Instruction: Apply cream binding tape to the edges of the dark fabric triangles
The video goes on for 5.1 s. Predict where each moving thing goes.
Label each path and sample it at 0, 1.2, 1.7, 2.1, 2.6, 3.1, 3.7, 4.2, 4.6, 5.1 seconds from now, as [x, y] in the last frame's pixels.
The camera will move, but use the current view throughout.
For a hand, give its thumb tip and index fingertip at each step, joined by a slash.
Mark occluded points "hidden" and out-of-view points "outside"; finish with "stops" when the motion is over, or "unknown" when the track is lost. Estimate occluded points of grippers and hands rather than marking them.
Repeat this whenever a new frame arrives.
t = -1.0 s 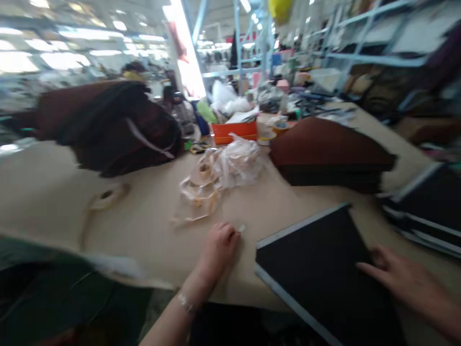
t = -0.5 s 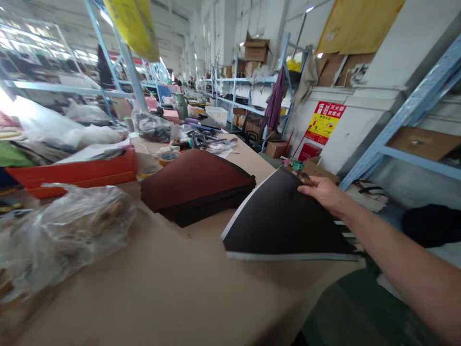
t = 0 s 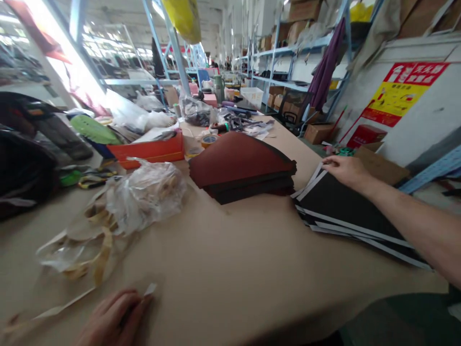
dark fabric triangle: [241, 157] [238, 154] [235, 179] [231, 205] [224, 252] [230, 244] stops
cream binding tape: hidden [153, 291] [152, 291] [138, 316] [187, 340] [220, 322] outside outside [239, 286] [235, 287]
yellow-handled cutting blade: hidden [236, 173] [225, 190] [213, 209] [193, 241] [237, 284] [270, 304] [278, 331] [311, 231] [310, 237]
right hand: [320, 168]/[322, 169] [244, 169]/[242, 167] unknown

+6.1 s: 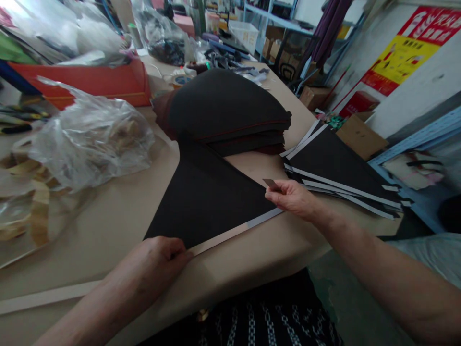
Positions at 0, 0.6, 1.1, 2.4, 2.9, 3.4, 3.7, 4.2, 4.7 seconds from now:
cream binding tape: [209, 245] [140, 280] [71, 319] outside [79, 324] outside [137, 288] [143, 283] outside
yellow-handled cutting blade: [272, 185] [281, 194] [284, 191] [158, 262] [143, 268] [172, 287] [171, 290] [171, 294] [174, 308]
left hand: [190, 253]/[177, 274] [98, 303]/[77, 329] outside outside [54, 324]/[60, 321] [120, 296]/[123, 293] [128, 304]/[125, 296] [130, 286]/[126, 291] [136, 301]/[141, 312]
right hand: [266, 196]/[271, 200] [266, 201]/[271, 206] [268, 202]/[273, 203] [164, 268]/[171, 270] [150, 271]/[157, 280] [161, 283]/[155, 266] [160, 285]/[155, 262] [160, 287]/[153, 267] [163, 289]/[153, 272]

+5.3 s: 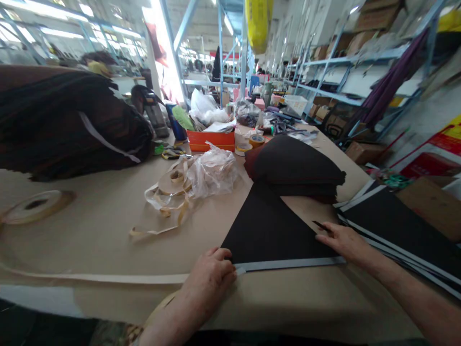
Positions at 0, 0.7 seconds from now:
dark fabric triangle: [272, 233] [301, 298]
cream binding tape: [180, 279] [196, 281]
left hand: [231, 271]/[231, 282] [252, 286]/[244, 303]
right hand: [317, 234]/[321, 236] outside

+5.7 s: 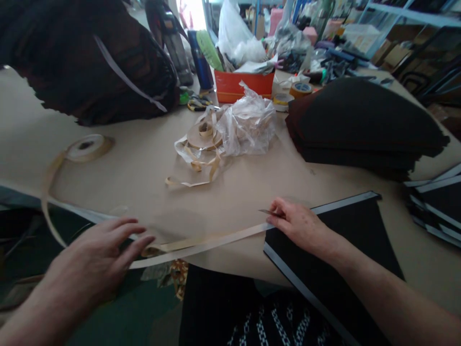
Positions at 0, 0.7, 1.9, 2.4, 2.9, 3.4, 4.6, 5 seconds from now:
dark fabric triangle: [346, 264] [346, 264] [316, 249] [391, 237] outside stops
dark fabric triangle: [367, 113] [367, 113] [367, 113] [367, 113] [367, 113] [357, 108] [323, 198] [323, 198]
cream binding tape: [202, 247] [177, 259] hidden hidden [253, 201] [253, 202] [316, 246] [325, 254]
yellow-handled cutting blade: [269, 212] [281, 244] hidden hidden hidden [362, 128] [363, 239] [348, 240]
right hand: [271, 217]/[274, 218] [276, 234]/[268, 216] [377, 256]/[382, 253] unknown

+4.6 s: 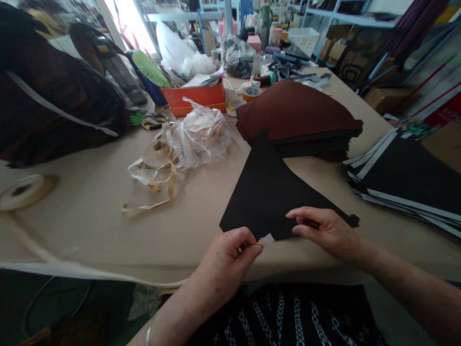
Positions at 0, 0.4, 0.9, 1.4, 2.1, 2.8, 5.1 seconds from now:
cream binding tape: [265, 240] [275, 245] [276, 254] [300, 274] [280, 229] [277, 231] [184, 257]
yellow-handled cutting blade: [306, 222] [293, 226] [314, 250] [327, 257] [366, 206] [360, 211] [328, 211]
left hand: [259, 245]/[254, 258] [273, 250]/[269, 258] [257, 255]/[260, 249] [291, 282]/[291, 291] [258, 235]/[239, 248] [253, 235]/[238, 249] unknown
right hand: [293, 231]/[285, 221] [283, 243]/[289, 247] [299, 254]/[304, 262] [309, 267]/[318, 277] [361, 216]/[362, 220] [358, 216]/[358, 225] [316, 227]/[319, 219]

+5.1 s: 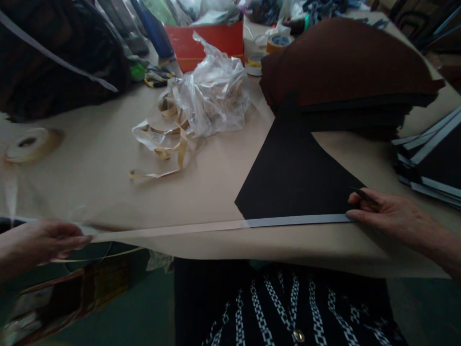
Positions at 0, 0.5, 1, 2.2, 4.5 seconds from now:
cream binding tape: [194, 229] [184, 230] [175, 237] [124, 259] [293, 242]
yellow-handled cutting blade: [366, 198] [313, 206] [252, 210] [263, 240] [430, 239]
right hand: [346, 214]/[349, 206] [305, 216]/[305, 216] [256, 214]/[256, 213] [258, 234]/[251, 227] [396, 257]/[379, 252]

